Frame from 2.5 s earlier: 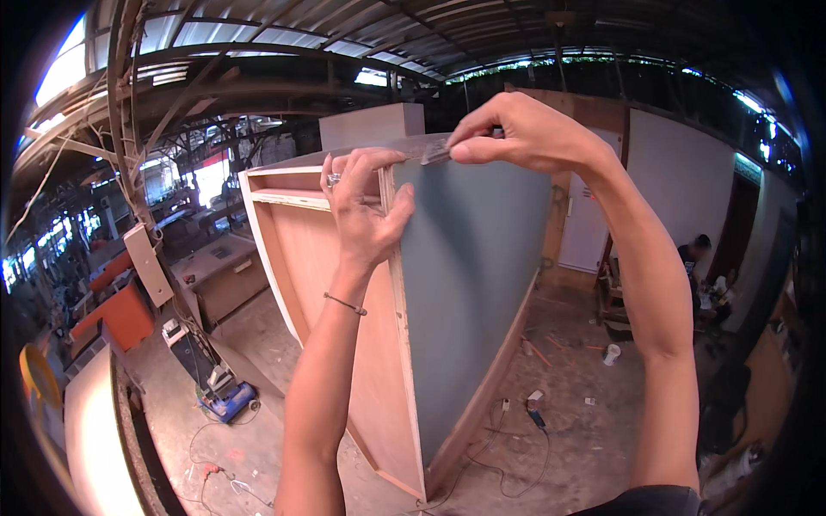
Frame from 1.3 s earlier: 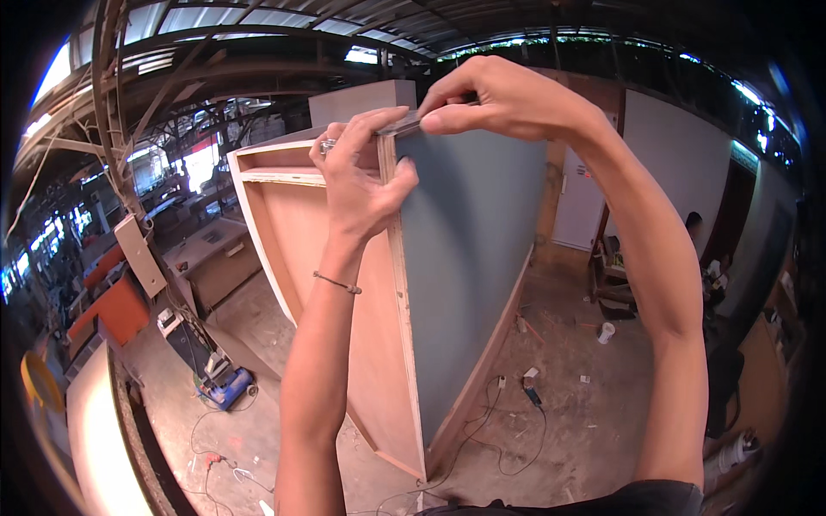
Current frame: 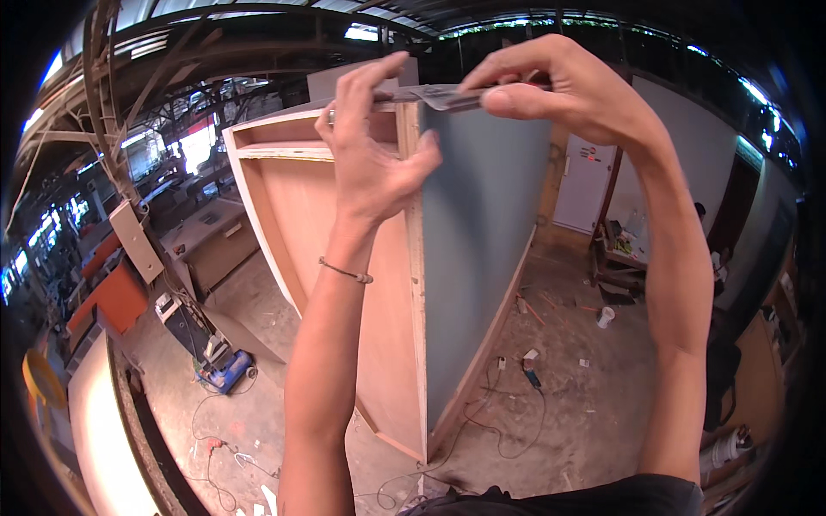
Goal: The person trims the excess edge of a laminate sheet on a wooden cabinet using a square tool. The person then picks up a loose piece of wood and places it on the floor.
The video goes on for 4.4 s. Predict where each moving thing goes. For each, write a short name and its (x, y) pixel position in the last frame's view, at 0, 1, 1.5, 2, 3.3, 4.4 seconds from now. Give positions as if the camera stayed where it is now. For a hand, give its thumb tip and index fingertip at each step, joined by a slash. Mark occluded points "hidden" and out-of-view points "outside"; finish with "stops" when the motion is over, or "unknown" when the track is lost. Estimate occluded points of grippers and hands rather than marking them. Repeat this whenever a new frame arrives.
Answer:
metal try square with red handle: (449, 97) (552, 461) (553, 487) (584, 458) (493, 92) (489, 90)
left hand: (423, 142)/(389, 58) (473, 83)/(464, 86) (462, 77)/(456, 68) unknown
right hand: (471, 108)/(460, 93) outside (548, 485)/(544, 492) (588, 445)/(590, 448) (541, 108)/(535, 104) (519, 98)/(502, 88)

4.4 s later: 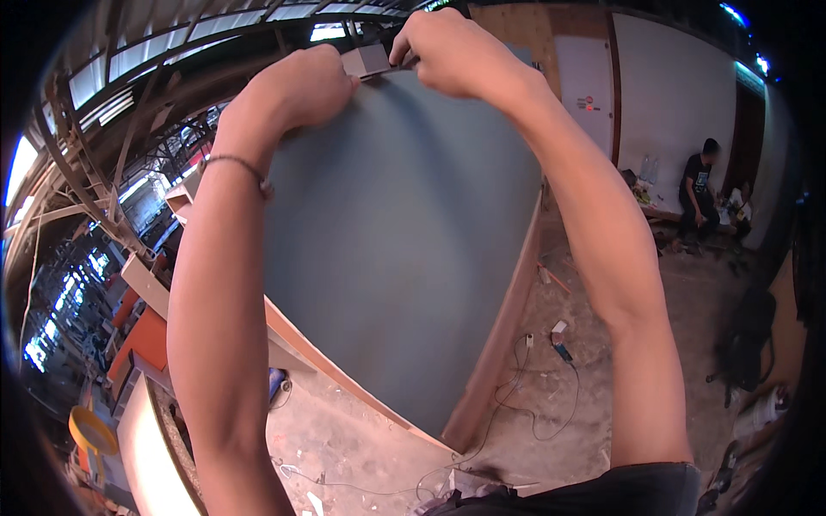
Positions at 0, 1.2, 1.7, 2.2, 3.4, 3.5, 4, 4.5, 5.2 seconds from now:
metal try square with red handle: (383, 71) (614, 206) outside (576, 457) outside outside (600, 493) (593, 480) outside
left hand: (349, 79)/(325, 83) (354, 87)/(342, 67) unknown
right hand: (425, 66)/(404, 61) (618, 227)/(618, 208) outside (562, 485)/(560, 492) outside outside (589, 514)/(589, 504) (560, 502)/(560, 499) outside

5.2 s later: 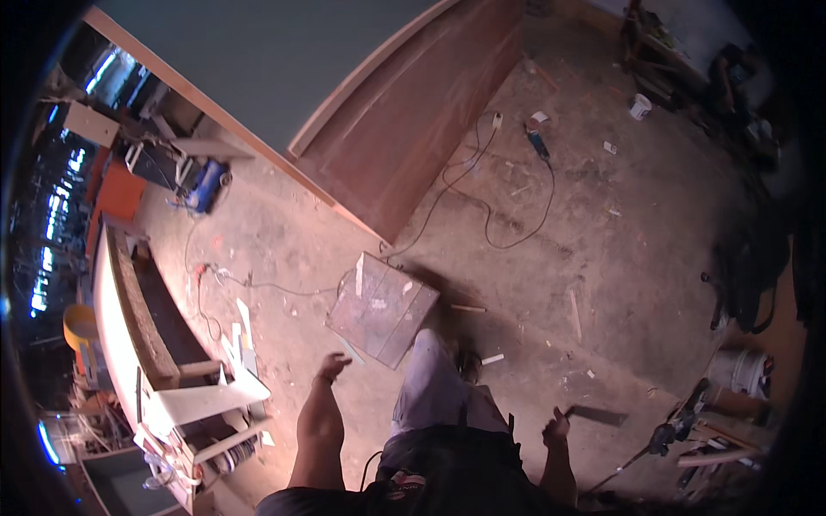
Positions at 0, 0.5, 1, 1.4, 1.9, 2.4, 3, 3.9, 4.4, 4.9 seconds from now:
metal try square with red handle: (594, 415) (493, 328) (468, 329) (529, 301) (562, 219) (552, 212) (588, 243) outside hidden hidden
paint-stained wooden stool: (382, 310) (377, 314) (382, 306) (419, 255) (477, 183) (484, 178) (480, 154) hidden hidden hidden
left hand: (354, 361)/(344, 354) (346, 329)/(321, 325) (349, 317)/(338, 313) (384, 281)/(367, 275) (439, 199)/(428, 195) (439, 198)/(427, 190) (445, 174)/(427, 155) unknown
right hand: (557, 407)/(555, 416) (447, 315)/(450, 317) (440, 318)/(438, 328) (496, 280)/(493, 292) (536, 209)/(538, 219) (528, 207)/(530, 220) (569, 267)/(570, 278) outside unknown

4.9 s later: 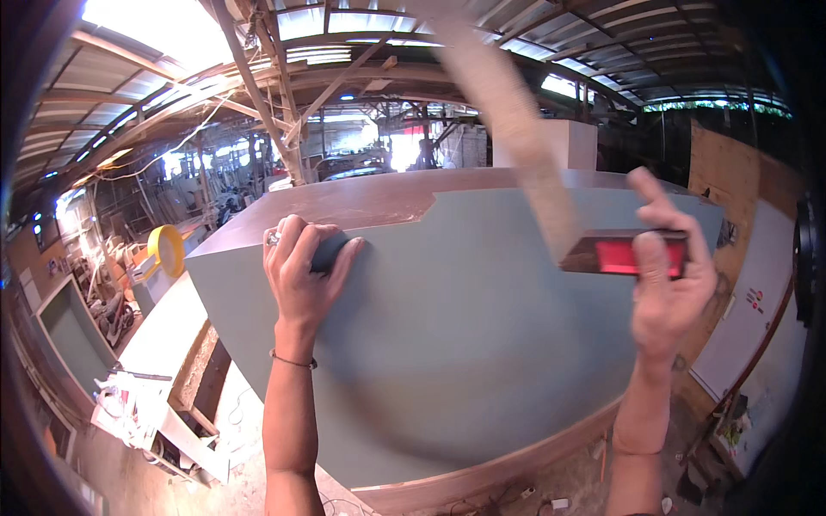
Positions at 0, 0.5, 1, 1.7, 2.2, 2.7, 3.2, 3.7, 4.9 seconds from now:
metal try square with red handle: (523, 144) (437, 231) (428, 228) (417, 221) (423, 219) (429, 219) (438, 223) (432, 211) (500, 210)
left hand: (352, 243)/(331, 232) (382, 237)/(363, 211) (372, 241)/(373, 217) (360, 235)/(367, 207) (375, 224)/(368, 210) (391, 240)/(381, 200) (387, 210)/(387, 203) (383, 211)/(386, 204) (457, 226)/(465, 212)
right hand: (644, 232)/(646, 213) (503, 270)/(504, 273) (476, 281)/(493, 290) (461, 256)/(484, 268) (475, 252)/(496, 269) (486, 249)/(499, 266) (487, 255)/(500, 271) (490, 226)/(502, 246) (564, 233)/(571, 255)

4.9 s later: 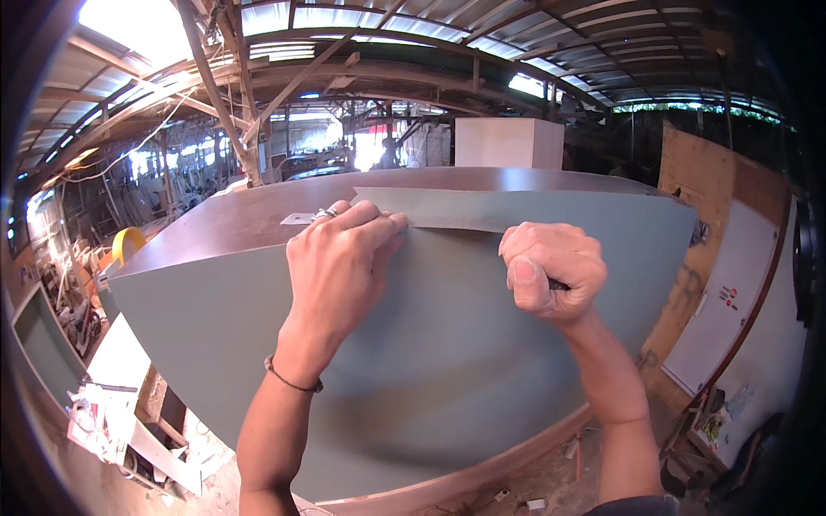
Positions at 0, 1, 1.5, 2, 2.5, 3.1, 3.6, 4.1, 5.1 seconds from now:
metal try square with red handle: (436, 222) (490, 218) (489, 218) (511, 216) (544, 222) (564, 215) (570, 211) (581, 217) (567, 207)
left hand: (388, 241)/(397, 224) (458, 225)/(446, 222) (457, 223)/(446, 216) (489, 222)/(475, 218) (505, 220)/(498, 216) (530, 215)/(524, 211) (538, 213)/(531, 209) (550, 217)/(544, 213) (534, 234)/(537, 209)
right hand: (516, 253)/(526, 277) (565, 236)/(568, 260) (545, 233)/(555, 252) (580, 232)/(582, 254) (591, 239)/(597, 261) (618, 232)/(618, 252) (618, 228)/(620, 249) (623, 230)/(627, 248) (628, 218)/(628, 242)

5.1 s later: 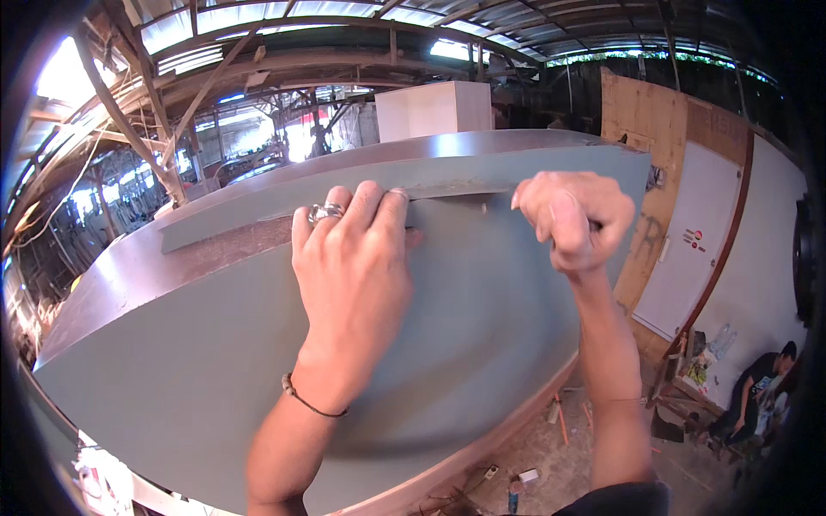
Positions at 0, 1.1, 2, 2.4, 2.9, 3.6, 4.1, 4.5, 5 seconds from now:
metal try square with red handle: (436, 192) (463, 183) (525, 174) (526, 169) (547, 165) (558, 166) (573, 167) (577, 162) (582, 160)
left hand: (400, 238)/(394, 202) (436, 239)/(435, 188) (489, 212)/(487, 186) (492, 215)/(490, 180) (506, 200)/(513, 168) (519, 182)/(536, 162) (517, 181)/(537, 171) (535, 177)/(549, 164) (539, 172)/(545, 163)
right hand: (544, 194)/(549, 231) (567, 173)/(559, 209) (605, 165)/(595, 198) (593, 162)/(581, 190) (621, 163)/(609, 188) (598, 182)/(609, 187) (611, 178)/(607, 171) (617, 173)/(613, 165) (617, 168)/(613, 163)

